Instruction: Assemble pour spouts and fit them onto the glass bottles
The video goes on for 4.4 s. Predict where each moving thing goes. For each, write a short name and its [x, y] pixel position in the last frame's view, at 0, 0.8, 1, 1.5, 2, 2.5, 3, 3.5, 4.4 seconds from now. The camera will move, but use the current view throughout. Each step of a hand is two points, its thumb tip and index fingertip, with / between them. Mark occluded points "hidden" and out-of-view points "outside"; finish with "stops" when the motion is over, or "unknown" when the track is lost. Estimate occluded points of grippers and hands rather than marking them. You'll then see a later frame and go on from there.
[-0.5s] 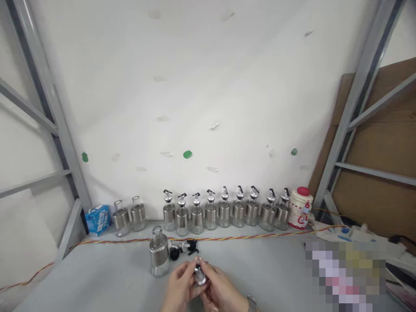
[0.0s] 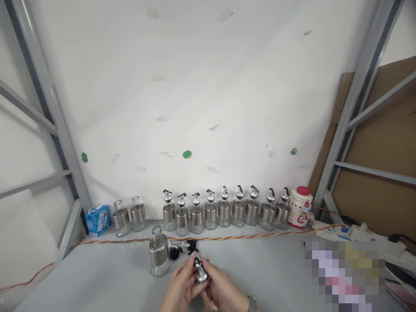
silver and black pour spout: [200, 271] [202, 274] [202, 275] [202, 272] [206, 268] [210, 261] [208, 246] [211, 246] [207, 254]
glass bottle with steel sleeve: [159, 254] [159, 254] [159, 254] [159, 254] [159, 254] [160, 259] [209, 281] [210, 278] [207, 280]
left hand: [196, 257]/[198, 258] [198, 260]/[199, 263] [199, 261]/[198, 264] [200, 258]/[198, 264] [195, 270]/[191, 257] [163, 260]/[156, 250] [213, 292]/[207, 270] [213, 286]/[208, 260] [210, 286]/[201, 255]
right hand: [203, 255]/[194, 273] [203, 256]/[196, 270] [204, 254]/[196, 272] [205, 254]/[195, 261] [202, 268]/[200, 267] [210, 257]/[209, 261] [211, 237]/[209, 236] [209, 237]/[208, 239] [205, 250]/[196, 240]

